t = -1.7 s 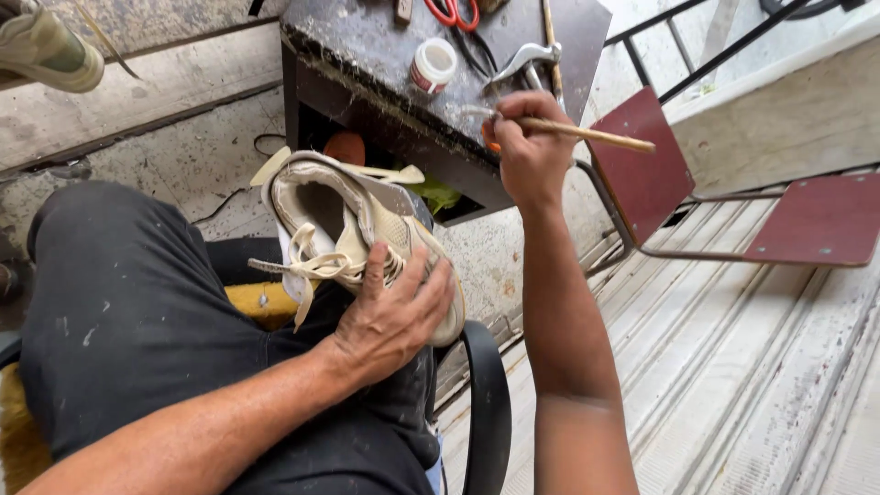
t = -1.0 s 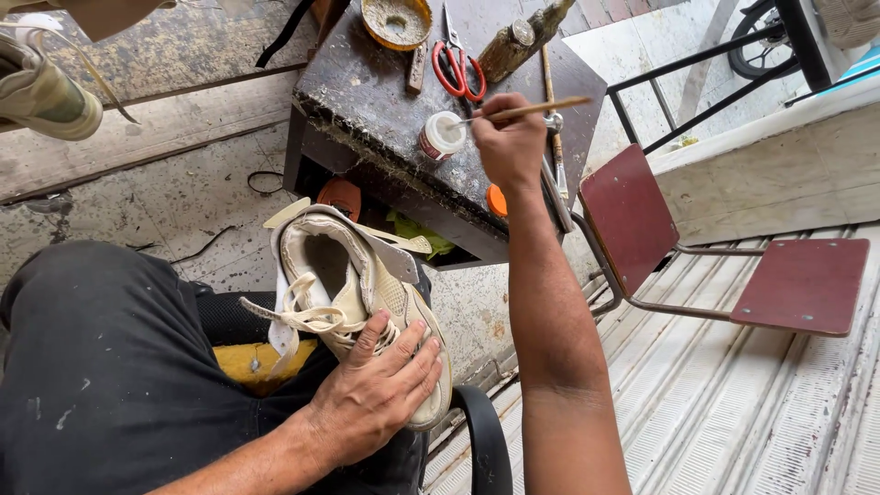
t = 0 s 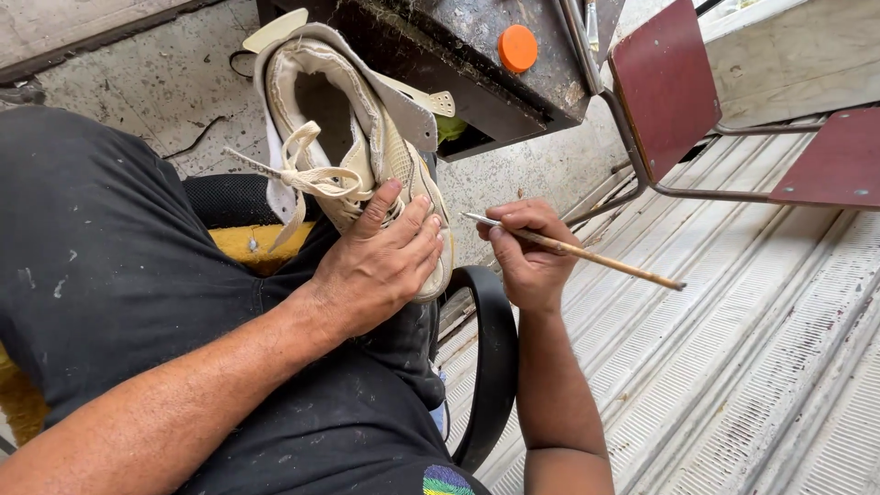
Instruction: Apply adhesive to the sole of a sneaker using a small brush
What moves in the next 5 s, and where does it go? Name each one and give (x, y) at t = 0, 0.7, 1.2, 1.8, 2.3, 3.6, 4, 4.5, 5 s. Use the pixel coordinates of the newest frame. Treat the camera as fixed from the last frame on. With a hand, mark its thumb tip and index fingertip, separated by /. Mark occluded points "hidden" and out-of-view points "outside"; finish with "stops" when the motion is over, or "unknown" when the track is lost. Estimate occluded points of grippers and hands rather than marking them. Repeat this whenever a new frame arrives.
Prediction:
small wooden-handled brush: (575, 250) (552, 249) (555, 266) (543, 264) (550, 282) (515, 289) (508, 293) (465, 193) (445, 192)
cream sneaker with yellow sole: (357, 154) (365, 154) (364, 154) (363, 156) (365, 156) (369, 159) (373, 164) (350, 169) (335, 177)
left hand: (424, 256)/(440, 237) (426, 258)/(439, 238) (426, 258)/(439, 238) (427, 259)/(438, 238) (425, 258)/(439, 238) (425, 253)/(438, 233) (423, 253)/(438, 234) (403, 275)/(439, 237) (394, 280)/(424, 235)
right hand: (489, 225)/(506, 221) (471, 224)/(488, 223) (469, 227)/(486, 233) (466, 221)/(477, 230) (484, 232)/(494, 244) (465, 233)/(463, 248) (464, 243)/(463, 258) (452, 201)/(441, 228) (431, 201)/(427, 226)

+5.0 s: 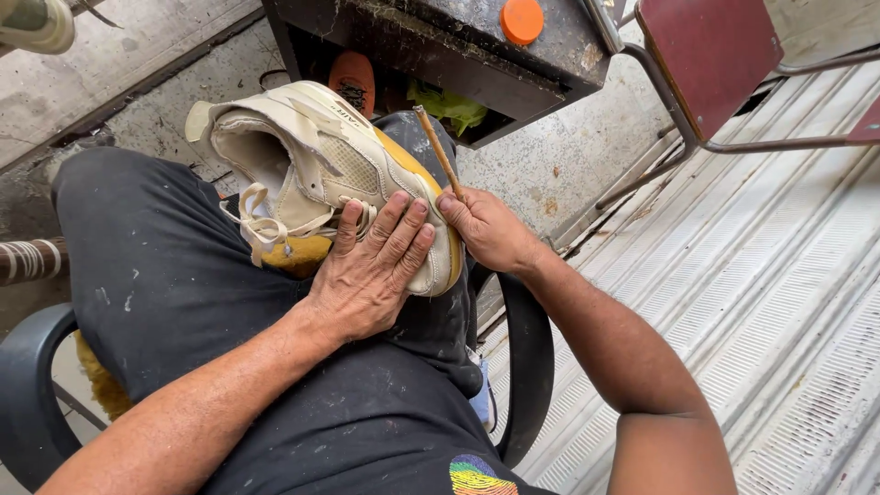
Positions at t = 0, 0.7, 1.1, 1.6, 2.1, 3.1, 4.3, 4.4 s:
small wooden-handled brush: (455, 183) (462, 179) (461, 179) (458, 211) (491, 199) (470, 295) (466, 272) (472, 275)
cream sneaker with yellow sole: (344, 182) (342, 186) (343, 188) (334, 183) (337, 187) (298, 333) stops
left hand: (413, 276)/(433, 228) (426, 276)/(425, 226) (441, 288)/(430, 222) (436, 284)/(431, 219) (402, 295)/(431, 229) (390, 333)/(383, 292) (397, 328)/(369, 299) (397, 327)/(371, 297)
right hand: (440, 194)/(442, 218) (444, 188)/(443, 214) (445, 191)/(444, 216) (441, 248)/(417, 163) (454, 251)/(484, 170) (481, 302)/(474, 287) (494, 261)/(501, 273) (495, 266)/(503, 278)

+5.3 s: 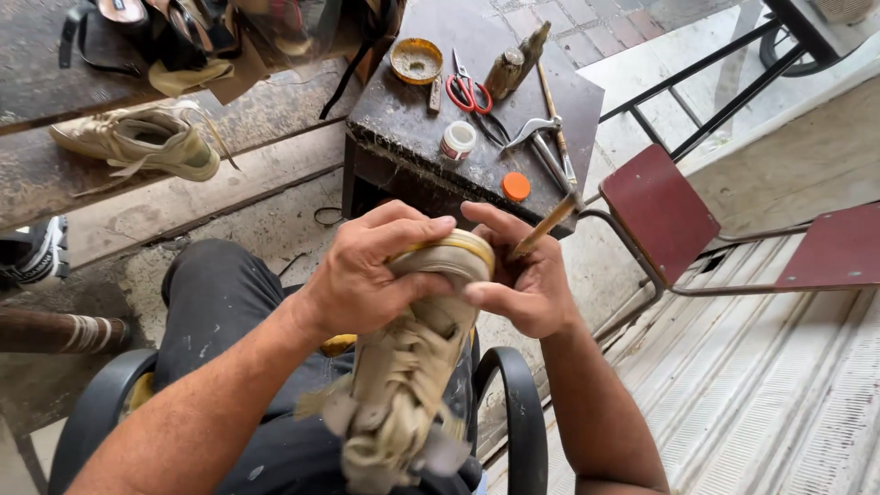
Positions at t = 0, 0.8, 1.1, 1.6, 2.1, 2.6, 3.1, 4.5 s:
small wooden-handled brush: (528, 241) (457, 232) (485, 231) (467, 212) (462, 251) (422, 271) (420, 277) (459, 225)
cream sneaker with yellow sole: (410, 351) (366, 376) (364, 381) (375, 394) (346, 349) (342, 337) (340, 334) (352, 392)
left hand: (455, 284)/(454, 229) (406, 291)/(399, 265) (425, 296)/(414, 271) (440, 308)/(427, 282) (365, 249)/(364, 217) (347, 288)/(329, 215) (354, 296)/(321, 210) (408, 310)/(400, 270)
right hand: (461, 293)/(463, 209) (411, 264)/(414, 272) (425, 277)/(431, 261) (431, 274)/(440, 258) (402, 295)/(417, 249) (376, 304)/(390, 264) (367, 299)/(381, 273) (411, 272)/(421, 251)

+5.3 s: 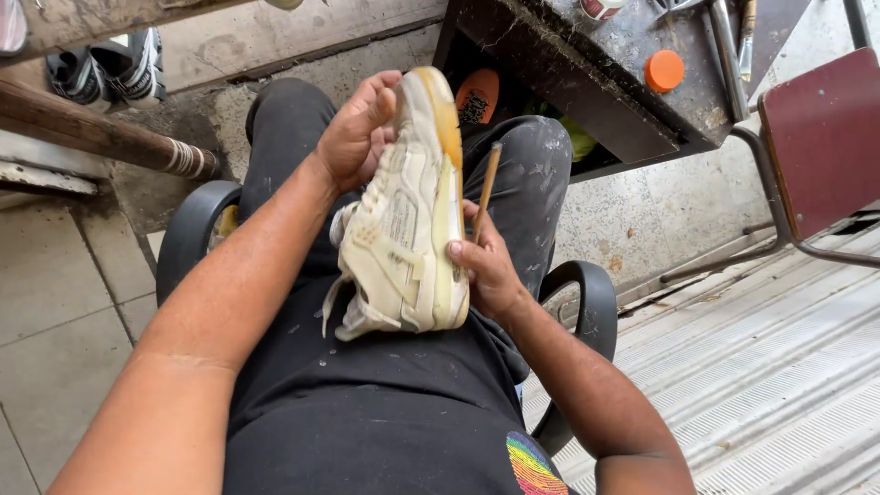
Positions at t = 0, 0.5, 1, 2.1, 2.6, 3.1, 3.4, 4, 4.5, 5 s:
small wooden-handled brush: (481, 214) (505, 157) (459, 128) (590, 104) (587, 125) (585, 141) (536, 127) (557, 149) (570, 129) (577, 195)
cream sneaker with yellow sole: (408, 213) (427, 156) (352, 137) (170, 47) outside outside stops
cream sneaker with yellow sole: outside outside outside outside outside outside outside (428, 50) (421, 94) (457, 223)
left hand: (389, 93)/(404, 79) (374, 226)/(371, 145) (336, 204)/(333, 144) (158, 53)/(184, 43) outside outside outside (414, 158)/(385, 150) (411, 232)/(388, 239) (417, 269)/(410, 107)
right hand: (451, 248)/(448, 207) (467, 174)/(468, 154) (436, 141)/(430, 132) (533, 147)/(528, 121) unknown

